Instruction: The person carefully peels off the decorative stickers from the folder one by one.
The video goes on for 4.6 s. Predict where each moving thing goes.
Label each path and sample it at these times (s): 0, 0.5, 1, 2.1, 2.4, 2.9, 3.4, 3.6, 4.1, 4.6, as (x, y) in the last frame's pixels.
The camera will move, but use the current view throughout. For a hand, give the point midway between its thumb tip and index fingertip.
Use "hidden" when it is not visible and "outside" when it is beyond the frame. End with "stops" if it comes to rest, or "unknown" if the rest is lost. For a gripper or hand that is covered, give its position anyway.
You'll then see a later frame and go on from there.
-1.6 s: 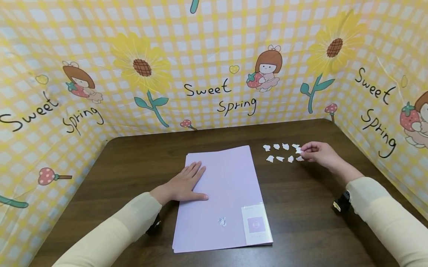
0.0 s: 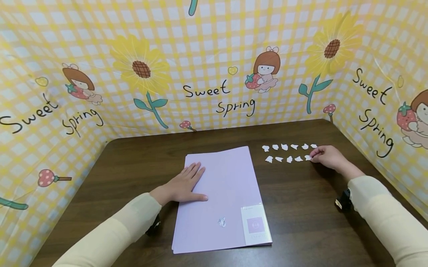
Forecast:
right hand: (301, 158) (291, 154) (262, 158) (216, 210) (215, 217) (214, 222) stops

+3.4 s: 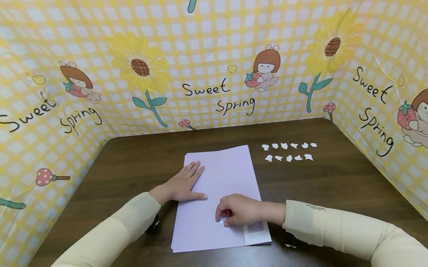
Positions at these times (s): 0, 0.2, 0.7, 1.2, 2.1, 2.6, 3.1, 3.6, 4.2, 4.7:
small white cartoon sticker: (222, 220) (221, 220) (222, 221) (222, 220) (221, 221) (223, 220) (223, 219) (235, 193) (263, 165) (289, 153)
right hand: (215, 222) (215, 222) (214, 220) (214, 222) (213, 222) (214, 222) (217, 216) (230, 193) (256, 164) (281, 152)

